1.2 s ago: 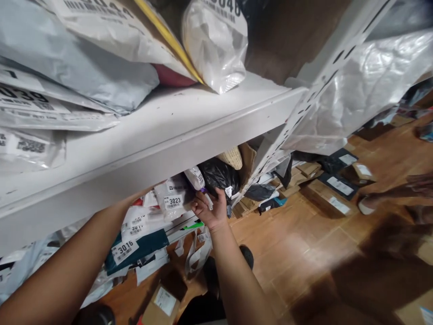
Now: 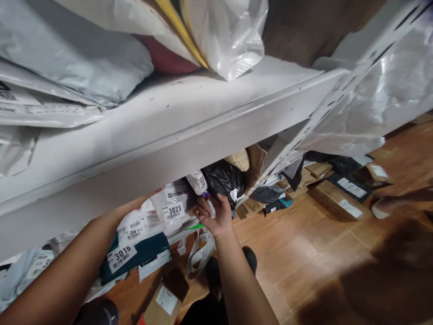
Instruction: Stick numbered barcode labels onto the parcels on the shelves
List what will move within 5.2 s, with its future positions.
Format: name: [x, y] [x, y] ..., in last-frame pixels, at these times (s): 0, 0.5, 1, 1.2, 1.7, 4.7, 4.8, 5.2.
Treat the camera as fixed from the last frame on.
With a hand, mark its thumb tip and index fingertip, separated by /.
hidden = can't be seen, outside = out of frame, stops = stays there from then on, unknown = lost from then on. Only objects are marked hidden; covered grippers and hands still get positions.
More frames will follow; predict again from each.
white barcode label 3025: [211, 209] [209, 209] [193, 221] [193, 226] [187, 247] [211, 238] [241, 228] [258, 188]
right hand: [215, 192]/[215, 208] [213, 194]/[210, 205] [194, 217]/[200, 209] [200, 217]/[208, 221] [194, 235]/[208, 242] [214, 231]/[214, 220] [242, 222]/[241, 220] [263, 180]/[260, 188]

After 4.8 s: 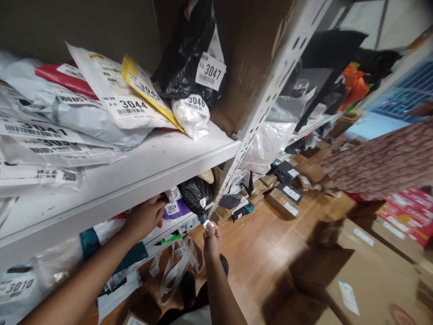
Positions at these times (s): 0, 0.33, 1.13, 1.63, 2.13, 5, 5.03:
white barcode label 3025: [208, 225] [221, 195] [224, 195] [224, 195] hidden hidden hidden
left hand: [164, 207]/[167, 208] [163, 207]/[167, 207] [165, 207]/[166, 205] [166, 208]/[165, 207] [167, 208]/[167, 207] [160, 215]/[152, 227] [160, 215]/[152, 227]
right hand: [210, 221]/[209, 221] [225, 190]/[223, 196] [176, 212]/[177, 204] [174, 206]/[174, 202] [177, 204]/[174, 203] [174, 206]/[174, 210] [171, 207]/[169, 212]

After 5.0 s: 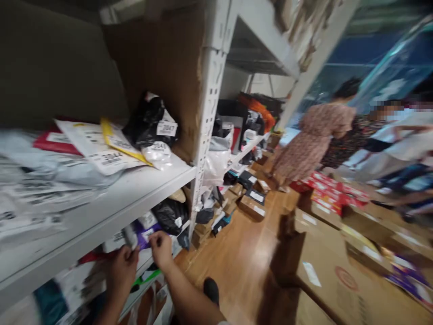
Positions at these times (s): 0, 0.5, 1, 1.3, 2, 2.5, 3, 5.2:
white barcode label 3025: hidden hidden hidden hidden hidden [198, 214] [204, 214] [182, 211]
white barcode label 3024: [147, 236] [145, 241] [180, 230] [199, 211] [197, 213] [195, 210] [195, 210] hidden
left hand: [136, 245]/[129, 260] [136, 248]/[127, 264] [137, 247]/[128, 264] [142, 247]/[130, 261] [172, 244]/[165, 255] [198, 217]/[196, 220] [200, 213]/[201, 214] unknown
right hand: [146, 235]/[146, 241] [148, 237]/[147, 243] [185, 234]/[179, 237] [203, 216]/[201, 217] [200, 207]/[197, 210] [200, 211]/[198, 214] [203, 210]/[200, 212] [174, 214]/[176, 212]

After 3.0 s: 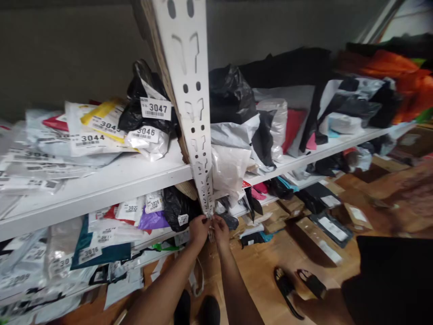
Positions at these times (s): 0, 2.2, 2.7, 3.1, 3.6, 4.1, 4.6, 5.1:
white barcode label 3025: [209, 222] [180, 213] [188, 213] [154, 225] [148, 221] [148, 222] hidden hidden
right hand: [212, 217]/[211, 216] [173, 209]/[176, 208] [179, 208]/[183, 203] [149, 230]/[164, 214] [148, 225]/[162, 211] [155, 220]/[160, 210] [145, 224]/[153, 209] [157, 213]/[158, 206]

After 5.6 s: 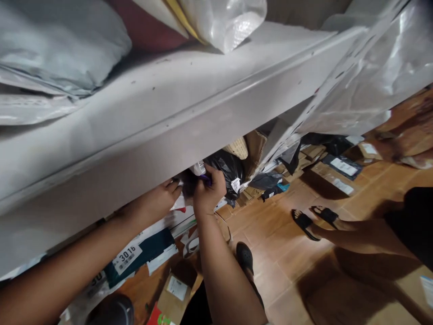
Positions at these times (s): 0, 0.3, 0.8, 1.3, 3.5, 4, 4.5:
left hand: [167, 194]/[180, 190] [153, 206]/[172, 196] [152, 208]/[172, 198] [161, 217]/[173, 197] unknown
right hand: [206, 180]/[202, 166] [208, 179]/[206, 167] [208, 179]/[205, 167] [206, 180]/[203, 169] [252, 182]/[252, 182] [261, 185]/[259, 184] unknown

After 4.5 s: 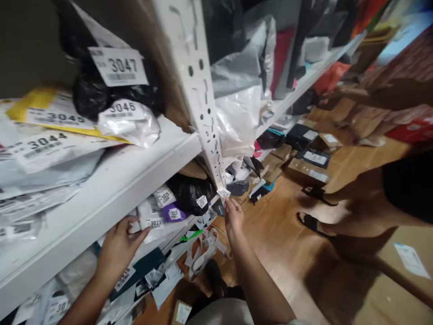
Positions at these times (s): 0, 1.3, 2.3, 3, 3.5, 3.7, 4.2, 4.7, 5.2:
white barcode label 3024: hidden [168, 238] hidden hidden hidden hidden [171, 247] [193, 232] [177, 227]
white barcode label 3023: [154, 223] [154, 223] [155, 225] [154, 222] [153, 224] [152, 225] [159, 221] [197, 208] [218, 192]
left hand: [150, 226]/[142, 221] [146, 236]/[150, 238] [142, 238]/[149, 241] [134, 238]/[142, 242] [155, 232]/[153, 244] [156, 233]/[153, 246] [143, 234]/[145, 245] [140, 235]/[142, 240] [147, 232]/[144, 229]

